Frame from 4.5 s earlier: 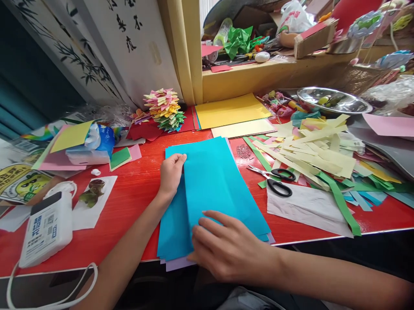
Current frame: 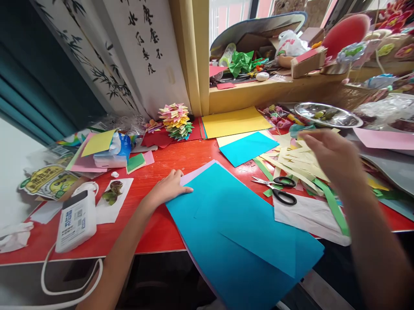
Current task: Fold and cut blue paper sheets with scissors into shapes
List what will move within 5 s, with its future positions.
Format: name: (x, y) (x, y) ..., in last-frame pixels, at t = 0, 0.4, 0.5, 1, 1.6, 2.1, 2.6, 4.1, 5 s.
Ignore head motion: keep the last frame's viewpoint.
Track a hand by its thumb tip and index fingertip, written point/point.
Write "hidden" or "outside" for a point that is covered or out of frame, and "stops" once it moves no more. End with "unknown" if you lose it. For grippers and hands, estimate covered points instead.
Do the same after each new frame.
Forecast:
stack of large blue and lilac paper sheets: (236, 237) (228, 237) (228, 236) (203, 267) (209, 174) (209, 180) (211, 179) (214, 165) (217, 185)
small blue paper rectangle: (256, 226) (242, 225) (236, 227) (217, 248) (214, 170) (216, 177) (215, 179) (211, 188) hidden
left hand: (193, 188)/(184, 179) (183, 203)/(174, 199) (176, 206)/(167, 205) (145, 237)/(141, 223) (149, 200)/(133, 181) (107, 186)/(112, 169) (121, 165)/(88, 136) (163, 184)/(156, 172) (167, 196)/(166, 188)
right hand: (306, 145)/(306, 144) (294, 271)/(276, 255) (281, 260)/(271, 242) (269, 270)/(253, 251) (261, 193)/(258, 175) (264, 190)/(261, 165) (271, 177)/(268, 152) (250, 190)/(251, 184) (259, 190)/(264, 194)

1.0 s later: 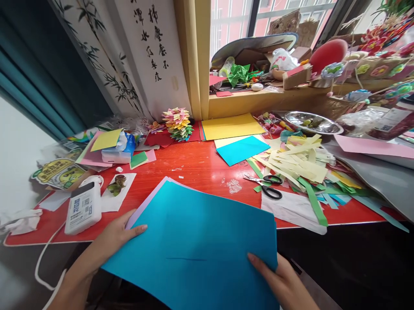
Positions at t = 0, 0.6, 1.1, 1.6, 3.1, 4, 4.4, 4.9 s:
stack of large blue and lilac paper sheets: (197, 245) (205, 166) (205, 170) (205, 168) (210, 160) (213, 178) (215, 181) (218, 188)
small blue paper rectangle: (210, 231) (210, 163) (211, 168) (209, 167) (207, 180) hidden hidden hidden
left hand: (148, 219)/(144, 210) (153, 186)/(140, 171) (122, 169)/(124, 158) (135, 153)/(111, 129) (166, 175)/(160, 165) (168, 186)/(168, 179) (166, 187)/(169, 185) (160, 189)/(171, 188)
right hand: (252, 245)/(242, 235) (248, 183)/(248, 169) (250, 179)/(250, 161) (255, 168)/(256, 150) (240, 182)/(242, 178) (249, 184)/(253, 188) (250, 183)/(254, 186) (252, 184)/(259, 188)

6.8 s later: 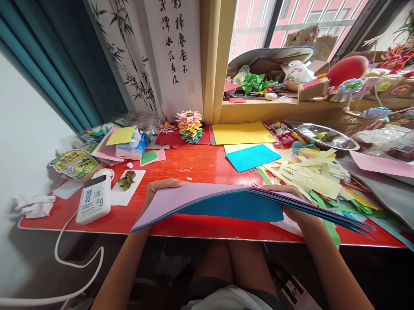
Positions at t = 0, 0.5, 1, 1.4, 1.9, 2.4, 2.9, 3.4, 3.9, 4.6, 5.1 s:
stack of large blue and lilac paper sheets: (230, 202) (227, 194) (215, 209) (209, 202) (209, 199) stops
small blue paper rectangle: (252, 157) (252, 157) (252, 157) (252, 157) (255, 155) (256, 141) (238, 172) (228, 181) (222, 186) (219, 186) (217, 179)
left hand: (174, 196)/(183, 185) (177, 184)/(179, 178) (192, 173)/(193, 166) (201, 163)/(198, 159) (229, 153)/(224, 150) (230, 149)/(226, 149) (216, 185)/(213, 188) (206, 154)/(205, 158) (205, 158)/(204, 159) (202, 155)/(201, 156) (205, 158)/(203, 159)

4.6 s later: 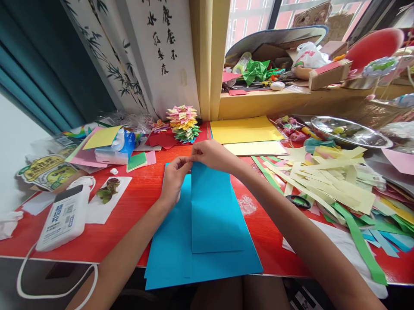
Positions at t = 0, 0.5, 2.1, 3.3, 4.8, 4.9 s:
small blue paper rectangle: (213, 207) (212, 195) (262, 180) (225, 224) (225, 224) (262, 236)
small blue paper rectangle: (178, 234) (178, 234) (175, 224) (147, 224) (228, 217) (228, 215)
left hand: (194, 161)/(193, 161) (197, 164)/(195, 165) (179, 189)/(175, 182) (180, 152)/(175, 162) (204, 178)/(205, 169) (203, 175)/(203, 167)
right hand: (191, 157)/(194, 161) (196, 147)/(198, 152) (240, 117)/(237, 126) (187, 167)/(188, 175) (224, 187)/(229, 187) (227, 181)/(232, 174)

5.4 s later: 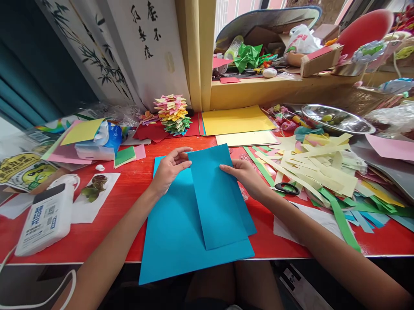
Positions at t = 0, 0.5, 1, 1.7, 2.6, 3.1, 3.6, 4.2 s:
small blue paper rectangle: (233, 196) (228, 195) (219, 183) (215, 163) (214, 162) (214, 161) (212, 159) (209, 159)
small blue paper rectangle: (217, 195) (219, 195) (213, 183) (212, 163) (211, 162) (212, 161) (210, 158) (207, 159)
left hand: (193, 162)/(192, 150) (194, 163)/(194, 153) (187, 156)/(184, 143) (204, 168)/(200, 167) (201, 167)/(199, 167) (201, 166)/(198, 168) (207, 171)/(205, 172) (205, 170)/(195, 175)
right hand: (221, 165)/(215, 168) (222, 163)/(220, 171) (220, 167)/(212, 167) (224, 163)/(215, 160) (224, 163)/(216, 158) (223, 163)/(218, 159) (225, 160)/(219, 157) (285, 205)/(276, 191)

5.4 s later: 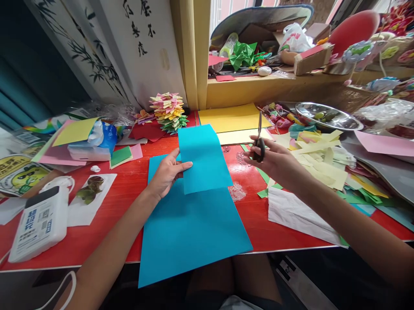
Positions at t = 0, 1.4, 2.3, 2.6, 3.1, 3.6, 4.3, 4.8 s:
small blue paper rectangle: (203, 158) (210, 162) (210, 182) (210, 182) (211, 182) (211, 180) (211, 181) (214, 171)
small blue paper rectangle: (202, 158) (210, 162) (209, 182) (210, 182) (210, 182) (210, 180) (211, 181) (214, 171)
black-handled scissors: (259, 143) (236, 142) (224, 152) (224, 153) (226, 153) (226, 152) (227, 152) (234, 147)
left hand: (194, 163)/(189, 147) (200, 170)/(191, 147) (191, 159)/(187, 155) (192, 161)/(187, 154) (193, 161)/(189, 155) (193, 159)/(192, 157) (192, 160)/(188, 151) (202, 169)/(202, 167)
right hand: (255, 149)/(250, 139) (226, 145)/(231, 138) (216, 159)/(220, 150) (215, 159)/(220, 150) (217, 159)/(221, 150) (218, 157)/(222, 146) (217, 157)/(221, 147) (224, 150)/(230, 144)

